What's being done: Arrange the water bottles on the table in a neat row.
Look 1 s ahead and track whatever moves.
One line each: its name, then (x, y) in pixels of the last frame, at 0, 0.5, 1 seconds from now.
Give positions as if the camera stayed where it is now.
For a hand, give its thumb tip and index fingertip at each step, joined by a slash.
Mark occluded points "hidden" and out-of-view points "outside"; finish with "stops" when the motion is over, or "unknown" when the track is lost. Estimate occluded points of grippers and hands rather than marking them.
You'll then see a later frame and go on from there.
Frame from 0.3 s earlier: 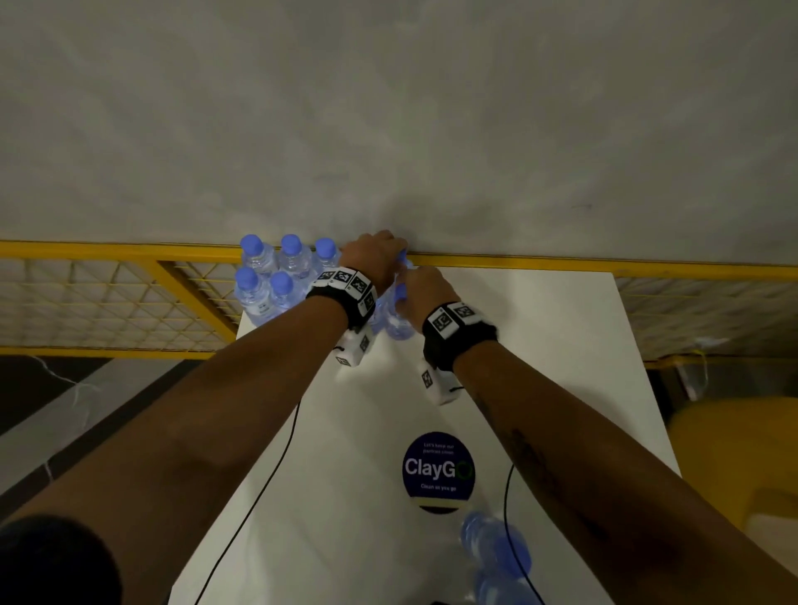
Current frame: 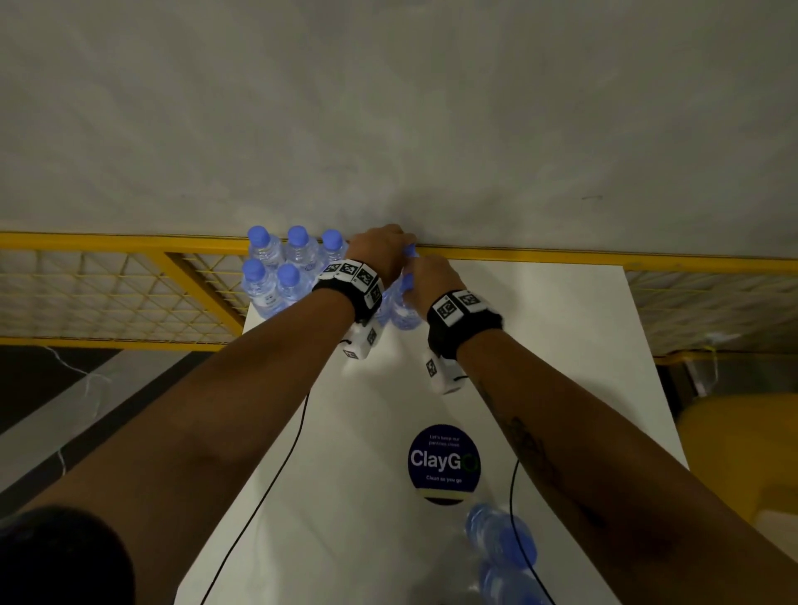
small clear water bottle with blue cap: (408, 262) (411, 275) (415, 294)
left hand: (401, 254)/(410, 246) (425, 269)/(422, 258) (494, 469)/(510, 468)
right hand: (406, 289)/(403, 255) (432, 313)/(440, 287) (510, 520)/(509, 487)

